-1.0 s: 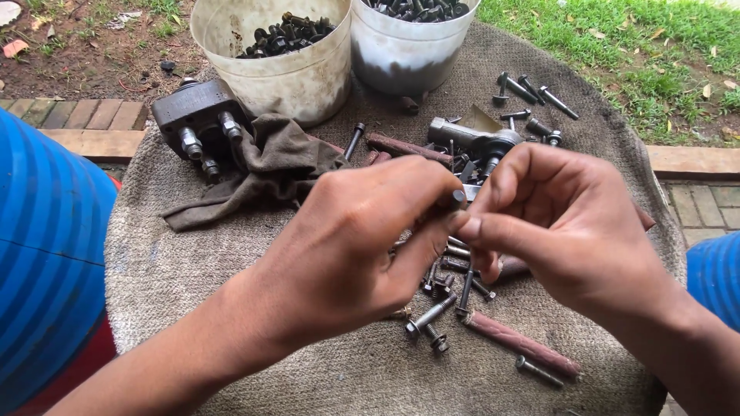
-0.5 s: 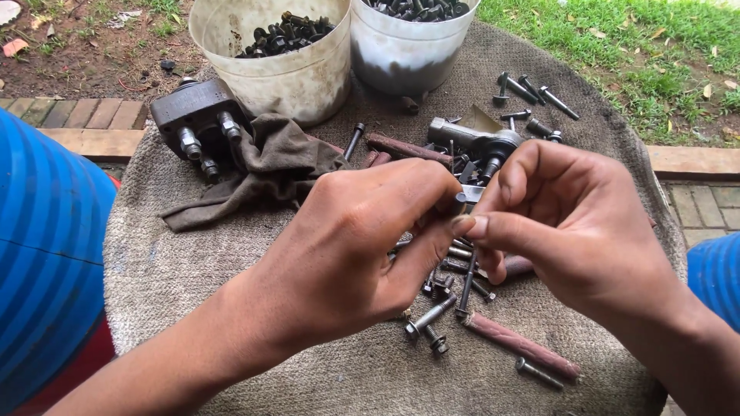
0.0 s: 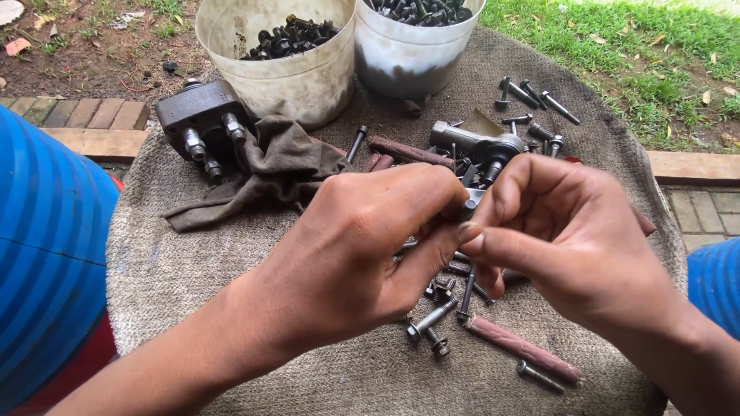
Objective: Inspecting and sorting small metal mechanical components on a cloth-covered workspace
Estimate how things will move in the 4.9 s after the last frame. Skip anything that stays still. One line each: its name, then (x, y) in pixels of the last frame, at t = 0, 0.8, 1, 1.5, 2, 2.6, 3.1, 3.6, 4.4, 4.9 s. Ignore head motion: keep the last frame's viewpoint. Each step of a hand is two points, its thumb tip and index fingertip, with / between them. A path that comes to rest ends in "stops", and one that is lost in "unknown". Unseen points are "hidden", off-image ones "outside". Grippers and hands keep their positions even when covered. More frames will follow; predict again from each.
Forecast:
dark steel bolt: (467, 208) (466, 204) (470, 206) (467, 206) (467, 206) (467, 216) (463, 218) (464, 228) (456, 204) (457, 205)
left hand: (466, 228)/(450, 226) (473, 226)/(447, 224) (471, 228)/(450, 228) (471, 229)/(449, 229) (469, 229)/(448, 232) (456, 240)/(451, 240) (456, 243)/(460, 242) (462, 258)/(468, 259) (465, 232)/(454, 223) (465, 227)/(444, 231)
right hand: (465, 245)/(502, 222) (475, 233)/(522, 213) (474, 228)/(527, 208) (465, 249)/(515, 226) (467, 244)/(513, 222) (459, 247)/(514, 229) (474, 239)/(523, 218) (483, 236)/(520, 220) (467, 249)/(484, 227) (466, 238)/(493, 219)

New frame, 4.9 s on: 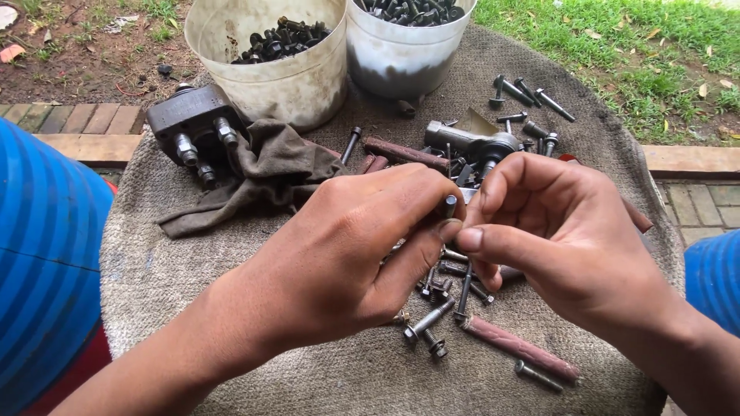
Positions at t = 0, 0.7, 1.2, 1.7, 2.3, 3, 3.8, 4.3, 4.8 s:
dark steel bolt: (449, 207) (452, 210) (457, 213) (449, 202) (449, 206) (433, 185) (435, 187) stops
small flat grey piece: hidden (453, 229) (458, 232) hidden hidden (459, 209) (467, 216) (469, 221) (453, 222)
left hand: (457, 229)/(435, 234) (449, 227)/(442, 228) (455, 227)/(442, 230) (455, 221)/(433, 226) (460, 227)/(441, 225) (451, 202)/(429, 211) (452, 205)/(434, 215) stops
right hand: (459, 239)/(486, 220) (458, 237)/(490, 212) (460, 234)/(490, 212) (469, 231)/(500, 208) (463, 210)/(477, 197) (470, 220)/(470, 209) (478, 237)/(485, 228) (467, 239)/(471, 226) (461, 228)/(459, 226)

